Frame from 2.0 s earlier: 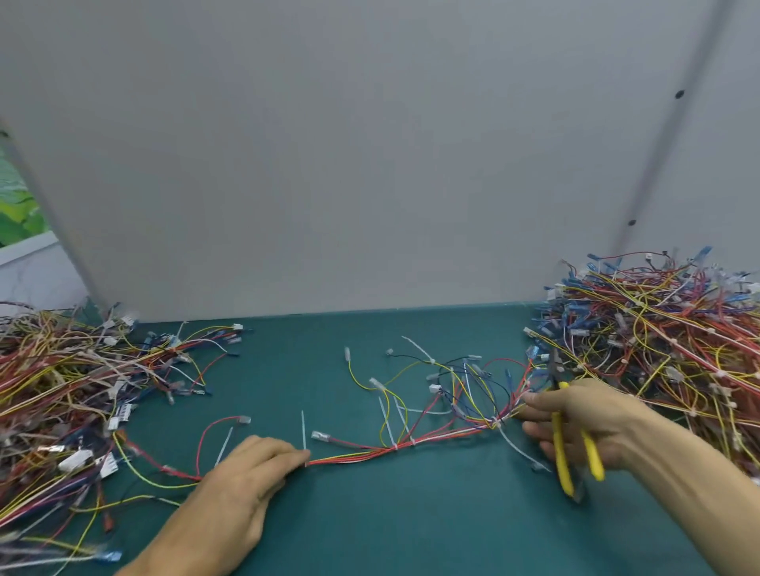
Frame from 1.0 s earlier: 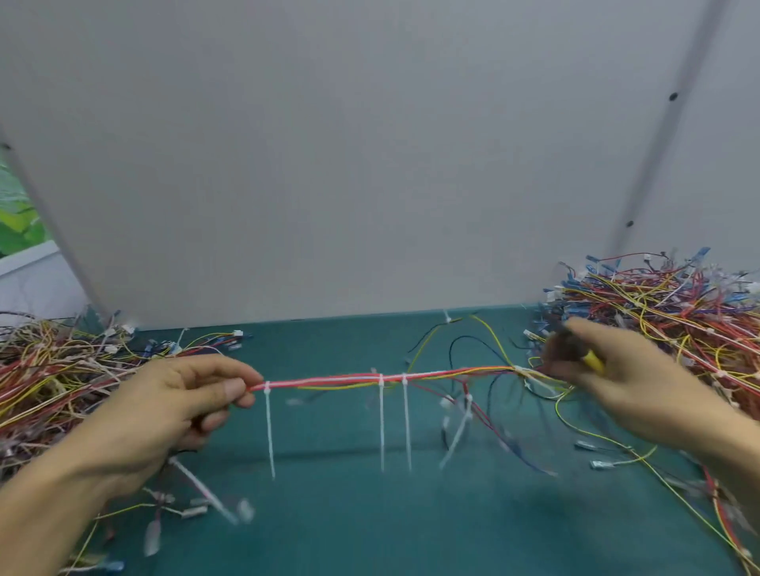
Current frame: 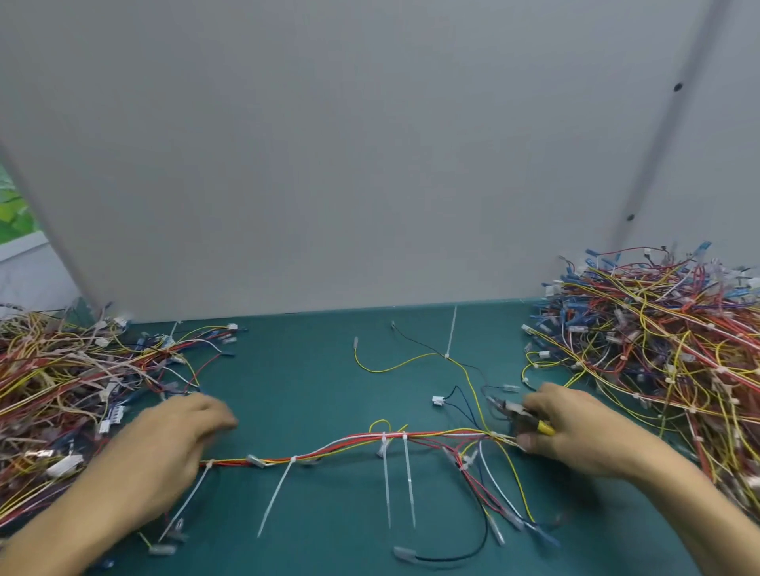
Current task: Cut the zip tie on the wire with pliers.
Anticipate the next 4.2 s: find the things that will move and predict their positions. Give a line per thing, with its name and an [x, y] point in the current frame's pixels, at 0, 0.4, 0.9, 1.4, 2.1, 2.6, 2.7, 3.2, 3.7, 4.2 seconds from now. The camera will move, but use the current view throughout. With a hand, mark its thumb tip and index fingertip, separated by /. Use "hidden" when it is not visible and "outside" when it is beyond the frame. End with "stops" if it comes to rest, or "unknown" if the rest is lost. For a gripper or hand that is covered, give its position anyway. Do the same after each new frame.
multicolored wire bundle with zip ties: [384, 437] [388, 441] [391, 441] [395, 434] [407, 492] [418, 494] [423, 504] [415, 524] [390, 516] [393, 535]
yellow-handled cutting pliers: [537, 423] [565, 362] [528, 405] [499, 423] [501, 420] [509, 412] [515, 417] [502, 420] [479, 421] [490, 431]
left hand: [201, 448]/[228, 438] [439, 479]/[427, 410] [314, 429]/[315, 434] [248, 425]/[237, 432] [261, 418]/[237, 384] [295, 413]/[273, 377] [295, 413]/[279, 384] [304, 405]/[289, 377] [312, 393]/[292, 361] [287, 424]/[269, 387]
right hand: [510, 438]/[531, 436] [531, 372]/[546, 378] [503, 415]/[524, 425] [484, 415]/[495, 420] [479, 428]/[493, 432] [489, 431]/[501, 430] [493, 439]/[505, 435] [483, 443]/[497, 438] [458, 431]/[479, 434] [469, 461]/[485, 449]

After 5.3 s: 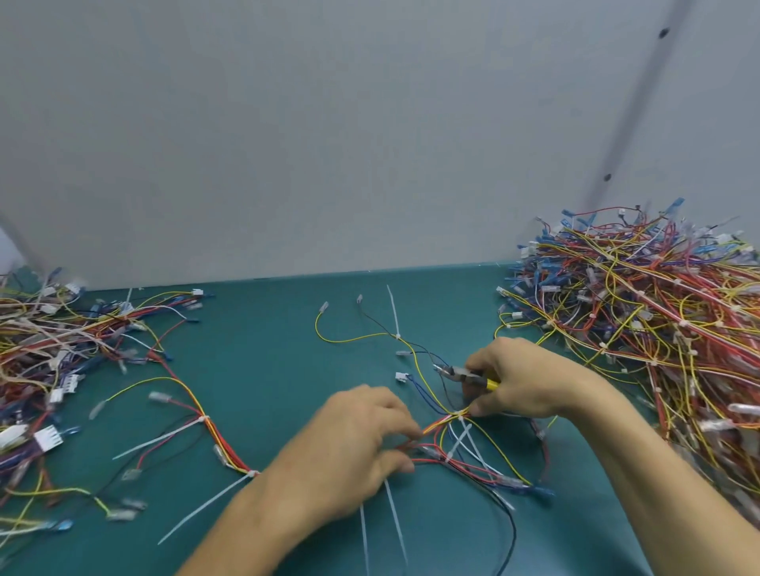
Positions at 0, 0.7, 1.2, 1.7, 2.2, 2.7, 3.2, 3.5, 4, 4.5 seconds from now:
multicolored wire bundle with zip ties: [362, 461] [354, 451] [354, 446] [356, 449] [367, 459] [362, 464] [360, 463] [362, 463] [366, 468] [373, 463]
yellow-handled cutting pliers: [487, 382] [488, 386] [488, 385] [488, 386] [487, 386] [486, 386] [462, 435] [439, 421] [509, 351] [522, 365]
left hand: [423, 449]/[432, 422] [379, 476]/[391, 437] [376, 444]/[368, 448] [382, 444]/[376, 445] [399, 456]/[407, 441] [425, 455]/[427, 447] [420, 447]/[409, 451] [420, 444]/[444, 435] [427, 456]/[418, 457] [441, 395]/[467, 397]
right hand: [466, 409]/[469, 397] [470, 412]/[485, 403] [470, 413]/[484, 403] [469, 414]/[484, 403] [469, 413]/[485, 403] [469, 412]/[483, 403] [445, 464]/[445, 448] [405, 426]/[437, 418] [443, 349]/[470, 349] [514, 383]/[521, 378]

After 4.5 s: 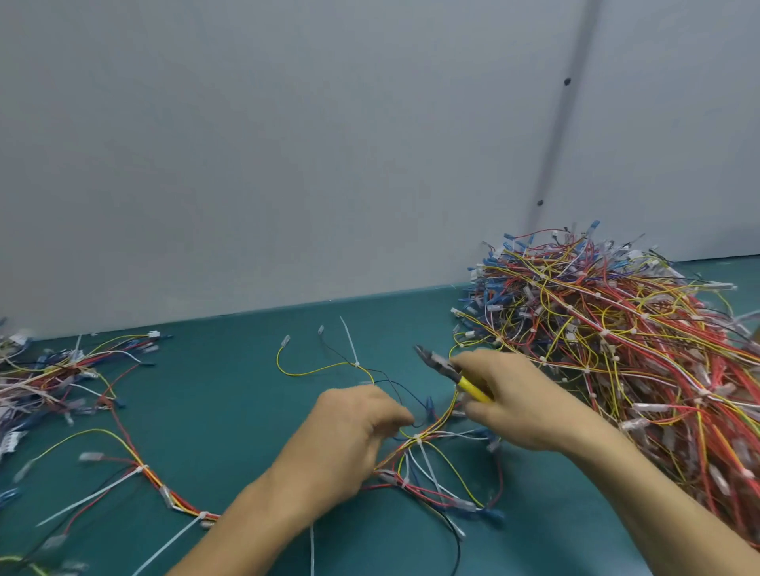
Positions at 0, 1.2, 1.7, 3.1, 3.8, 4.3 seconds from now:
yellow-handled cutting pliers: [464, 382] [468, 436] [464, 440] [464, 443] [488, 470] [465, 492]
bunch of white zip tie tails: hidden hidden hidden hidden [361, 414] [387, 444]
left hand: [390, 418]/[415, 418] [407, 415]/[407, 424] [408, 418]/[414, 427] [403, 405]/[404, 415] [386, 435]/[395, 423] [422, 450]/[426, 447]
right hand: [459, 400]/[462, 395] [479, 432]/[462, 412] [480, 442]/[466, 428] [479, 448]/[472, 435] [488, 471]/[475, 441] [463, 495]/[460, 461]

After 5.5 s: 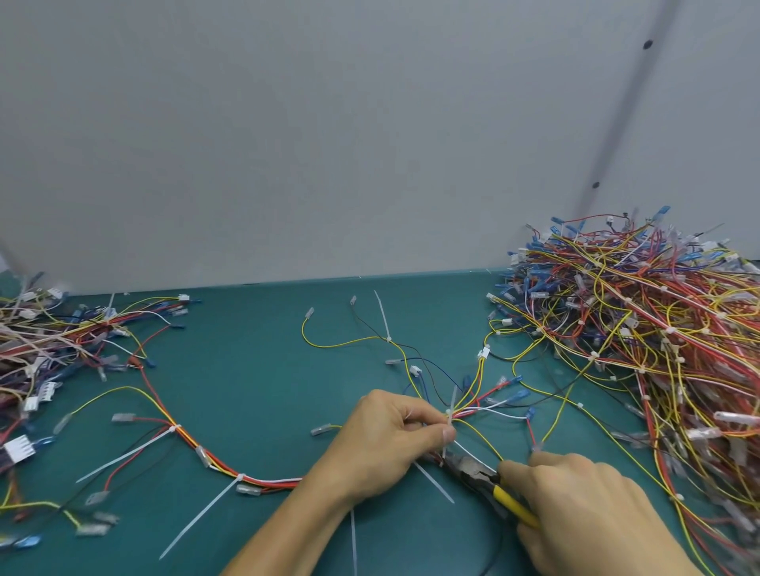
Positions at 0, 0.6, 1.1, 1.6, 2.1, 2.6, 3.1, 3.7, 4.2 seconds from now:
yellow-handled cutting pliers: [499, 490] [487, 416] [475, 417] [464, 451] [458, 449] [459, 450] [458, 450] [456, 453] [447, 431]
bunch of white zip tie tails: [416, 425] [360, 362] [371, 388] [382, 414] [381, 414] [383, 413] [383, 413] [383, 411] hidden
left hand: [451, 431]/[453, 439] [367, 378]/[377, 374] [436, 462]/[421, 438] [401, 421]/[395, 439] [401, 422]/[395, 440] [400, 423]/[394, 441] [402, 424]/[394, 443] [398, 421]/[390, 439] [316, 416]/[335, 412]
right hand: [503, 495]/[495, 468] [465, 430]/[477, 382] [461, 428]/[464, 388] [466, 466]/[465, 438] [463, 458]/[462, 434] [481, 476]/[479, 455] [465, 464]/[457, 436] [457, 456]/[465, 442] [440, 452]/[443, 430]

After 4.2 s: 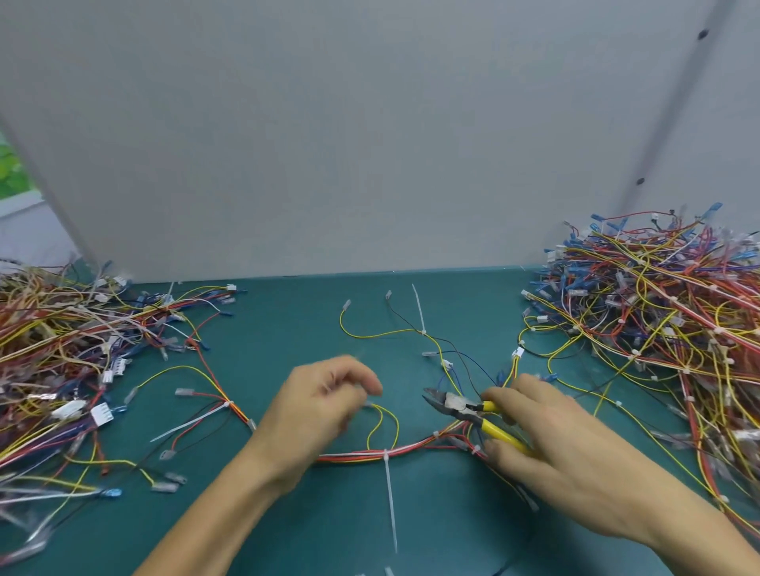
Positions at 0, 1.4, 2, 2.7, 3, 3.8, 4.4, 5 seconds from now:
multicolored wire bundle with zip ties: [385, 455] [384, 439] [377, 457] [376, 458] [376, 458] [377, 456] [450, 445] [437, 478]
yellow-handled cutting pliers: [484, 418] [448, 446] [443, 462] [437, 461] [438, 461] [436, 444] [490, 431] [443, 447]
bunch of white zip tie tails: hidden [356, 427] [362, 415] [362, 416] [363, 417] [351, 393] [303, 400] [332, 445]
left hand: [360, 397]/[378, 394] [383, 427]/[377, 439] [384, 422]/[369, 436] [386, 426]/[371, 439] [386, 425]/[373, 438] [371, 396]/[365, 411] [313, 416]/[331, 414] [367, 447]/[364, 457]
right hand: [479, 436]/[479, 418] [452, 464]/[442, 437] [449, 476]/[432, 443] [432, 479]/[422, 441] [437, 479]/[431, 458] [439, 459]/[443, 454] [494, 441]/[492, 413] [437, 466]/[429, 426]

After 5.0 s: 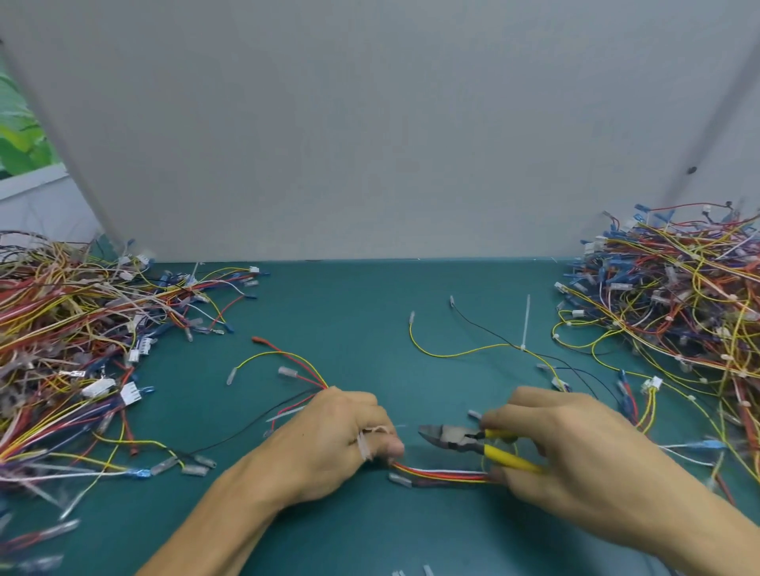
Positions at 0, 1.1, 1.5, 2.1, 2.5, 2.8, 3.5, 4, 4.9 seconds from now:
multicolored wire bundle with zip ties: [481, 476] [474, 481] [483, 486] [488, 488] [486, 491] [482, 502] [487, 511] [478, 512] [476, 509]
yellow-handled cutting pliers: [487, 444] [460, 466] [452, 478] [450, 480] [450, 481] [476, 490] [469, 461] [390, 442] [372, 452]
bunch of white zip tie tails: [366, 436] [373, 415] [374, 417] [375, 419] [363, 385] [278, 340] [327, 400] [317, 394] [321, 394]
left hand: [402, 440]/[399, 450] [399, 434]/[390, 444] [399, 435]/[391, 446] [399, 437]/[390, 445] [386, 390]/[378, 410] [293, 349]/[306, 360] [345, 405]/[332, 423] [344, 402]/[342, 408] [339, 410]/[335, 419]
right hand: [481, 464]/[470, 422] [453, 479]/[454, 434] [445, 486]/[453, 448] [468, 534]/[488, 515] [459, 514]/[476, 492] [478, 492]/[475, 453] [458, 484]/[460, 438] [389, 450]/[406, 432] [365, 447]/[386, 449]

